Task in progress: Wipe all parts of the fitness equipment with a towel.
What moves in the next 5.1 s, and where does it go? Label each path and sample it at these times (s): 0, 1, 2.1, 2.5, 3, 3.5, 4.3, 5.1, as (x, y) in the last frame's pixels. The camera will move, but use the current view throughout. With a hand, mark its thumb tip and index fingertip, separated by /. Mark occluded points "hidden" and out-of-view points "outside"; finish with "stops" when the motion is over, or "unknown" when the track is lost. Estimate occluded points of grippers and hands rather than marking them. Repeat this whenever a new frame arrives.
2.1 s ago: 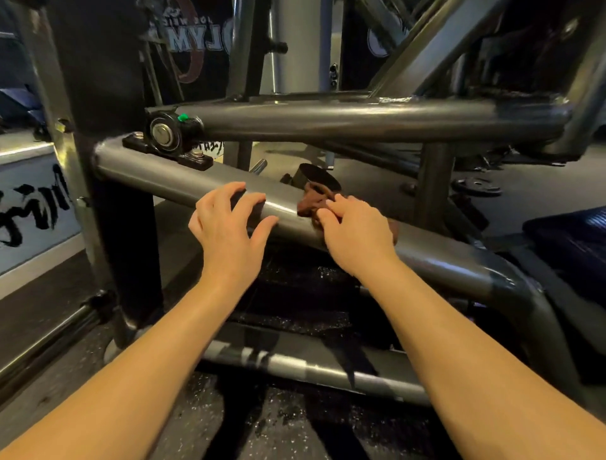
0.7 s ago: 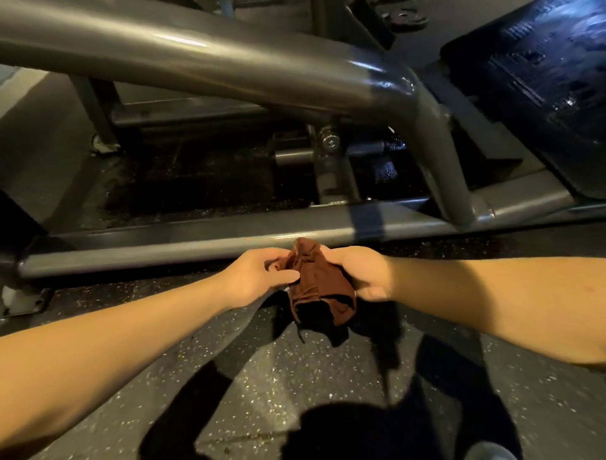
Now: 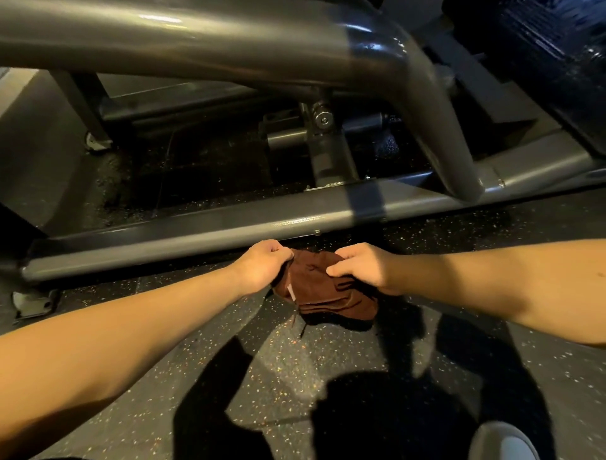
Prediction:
brown towel: (322, 285) (349, 239) (387, 194) (412, 195) (306, 203) (324, 193) (319, 201) (326, 148)
left hand: (291, 250)/(290, 262) (324, 245)/(313, 226) (297, 230)/(296, 210) (294, 231)/(294, 205) (268, 233)/(258, 207) (235, 238)/(225, 215) (233, 231)/(228, 212) (236, 232)/(229, 209)
right hand: (328, 275)/(326, 275) (364, 222)/(347, 221) (364, 222)/(366, 190) (411, 221)/(409, 183) (314, 231)/(295, 202) (322, 206)/(320, 180) (313, 223)/(316, 199) (319, 162)/(318, 148)

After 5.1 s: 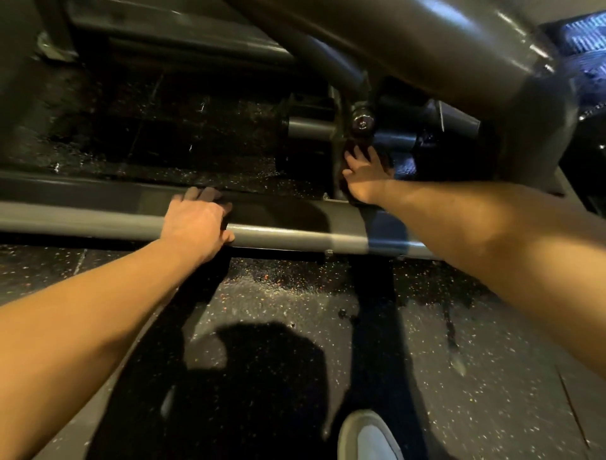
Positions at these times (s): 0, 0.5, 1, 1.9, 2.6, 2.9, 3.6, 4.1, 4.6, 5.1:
brown towel: (358, 156) (351, 218) (269, 220) (221, 222) (203, 193) (272, 216) (149, 207) (136, 257) (152, 249) (194, 212)
left hand: (237, 231)/(232, 198) (204, 234)/(198, 193) (173, 238)/(165, 202) (132, 233)/(116, 202) (132, 229)/(117, 202) (132, 229)/(116, 200) (69, 244)/(59, 218) (121, 256)/(126, 225) (131, 249)/(110, 253) (183, 231)/(175, 200)
right hand: (347, 169)/(346, 153) (346, 259)/(341, 227) (273, 252)/(255, 220) (218, 251)/(206, 208) (179, 194)/(193, 176) (255, 232)/(257, 205) (141, 233)/(135, 205) (132, 226)/(113, 227) (169, 232)/(175, 229) (218, 213)/(208, 185)

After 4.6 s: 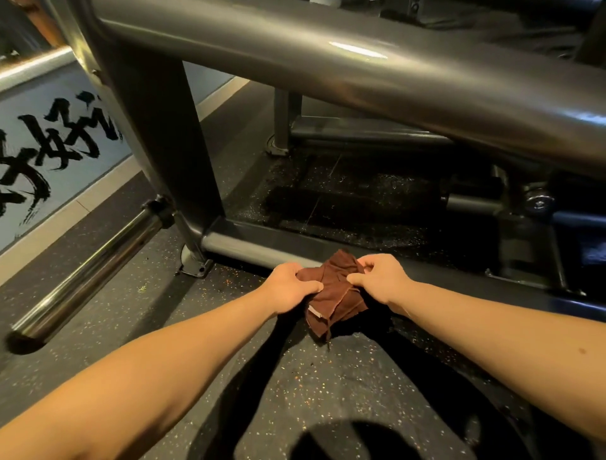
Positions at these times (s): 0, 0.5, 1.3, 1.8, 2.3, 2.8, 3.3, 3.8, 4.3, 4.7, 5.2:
brown towel: (333, 290) (362, 267) (298, 247) (254, 240) (248, 240) (266, 242) (240, 233) (232, 238) (307, 262) (353, 281) (365, 232)
left hand: (320, 288)/(308, 288) (352, 281)/(348, 255) (312, 250)/(304, 234) (261, 238)/(257, 229) (260, 238)/(257, 234) (278, 228)/(276, 226) (257, 219)/(254, 226) (232, 238)/(229, 239) (310, 261)/(308, 255) (346, 262)/(351, 255) (323, 264)/(325, 254)
right hand: (346, 280)/(350, 278) (382, 271)/(375, 247) (347, 284)/(360, 246) (317, 271)/(322, 243) (315, 271)/(323, 242) (318, 272)/(323, 241) (317, 271)/(324, 240) (315, 271)/(323, 240) (341, 262)/(331, 243) (355, 258)/(344, 261) (374, 232)/(380, 207)

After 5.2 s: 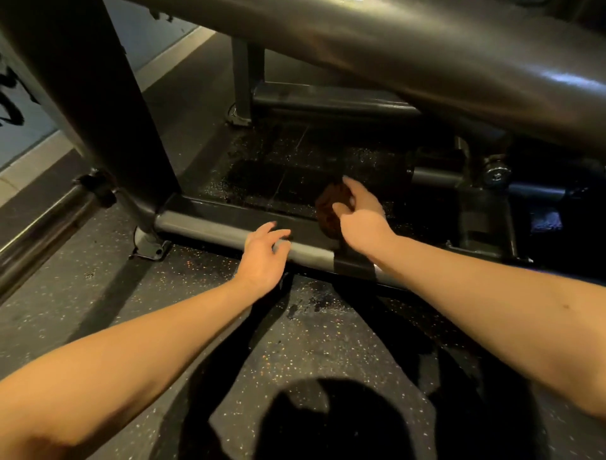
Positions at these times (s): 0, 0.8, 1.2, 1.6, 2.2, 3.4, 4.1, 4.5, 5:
brown towel: (330, 207) (291, 215) (373, 231) (332, 239) (314, 254) (306, 285) (312, 298) (321, 290) (309, 294)
left hand: (287, 242)/(290, 231) (263, 245)/(254, 228) (263, 245)/(254, 229) (283, 251)/(273, 237) (285, 248)/(276, 231) (290, 277)/(295, 280) (298, 267)/(283, 288) (294, 274)/(286, 287) (309, 271)/(307, 285)
right hand: (339, 207)/(346, 181) (293, 223)/(292, 209) (373, 232)/(375, 225) (340, 251)/(334, 229) (334, 276)/(315, 251) (318, 263)/(309, 266) (332, 277)/(327, 269) (333, 272)/(323, 266) (323, 298)/(315, 284)

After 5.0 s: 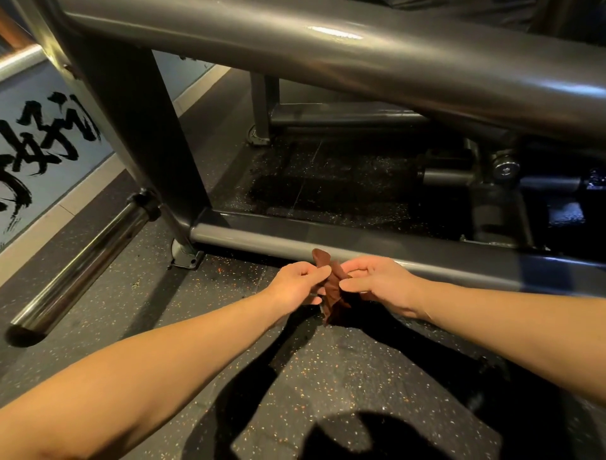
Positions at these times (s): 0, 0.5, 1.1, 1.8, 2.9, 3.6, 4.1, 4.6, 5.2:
brown towel: (330, 286) (335, 290) (320, 307) (319, 303) (258, 245) (127, 174) (112, 218) (90, 236) (115, 219)
left hand: (328, 266)/(327, 279) (298, 283)/(299, 285) (315, 294)/(302, 296) (314, 272)/(295, 273) (224, 210)/(221, 223) (87, 209)/(85, 208) (70, 266)/(72, 267) (39, 294)/(41, 297) (16, 320)/(12, 315)
right hand: (343, 289)/(335, 277) (352, 257)/(347, 257) (345, 303)/(330, 266) (320, 275)/(321, 292) (267, 214)/(256, 223) (123, 169)/(118, 146) (113, 233)/(106, 217) (98, 247)/(87, 236) (122, 226)/(110, 217)

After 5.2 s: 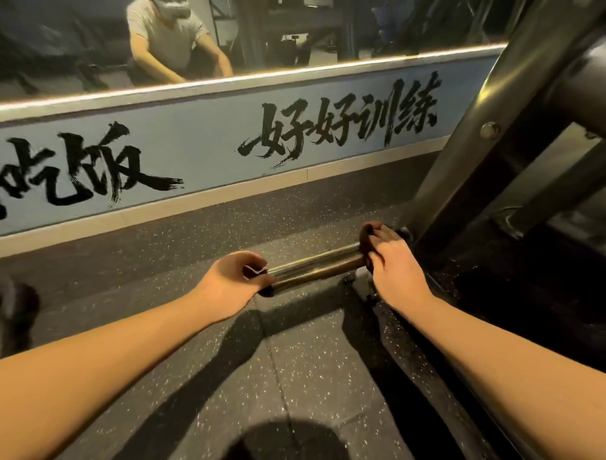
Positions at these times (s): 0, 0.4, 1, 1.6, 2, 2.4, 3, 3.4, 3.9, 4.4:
brown towel: (371, 241) (275, 273) (278, 263) (359, 242) (279, 271) (373, 250) (352, 248) (301, 266) (361, 250) (304, 263)
left hand: (272, 274)/(270, 265) (262, 281)/(263, 272) (259, 282)/(258, 274) (257, 282)/(258, 273) (259, 283)/(259, 275) (259, 280)/(258, 272) (258, 282)/(259, 272) (259, 284)/(260, 272) (261, 284)/(260, 274) (259, 279)/(256, 278)
right hand: (373, 252)/(368, 235) (277, 288)/(269, 267) (286, 276)/(279, 260) (354, 248)/(348, 238) (280, 274)/(274, 262) (354, 263)/(364, 243) (325, 257)/(333, 239) (281, 272)/(282, 264) (351, 243)/(344, 239) (300, 274)/(292, 257)

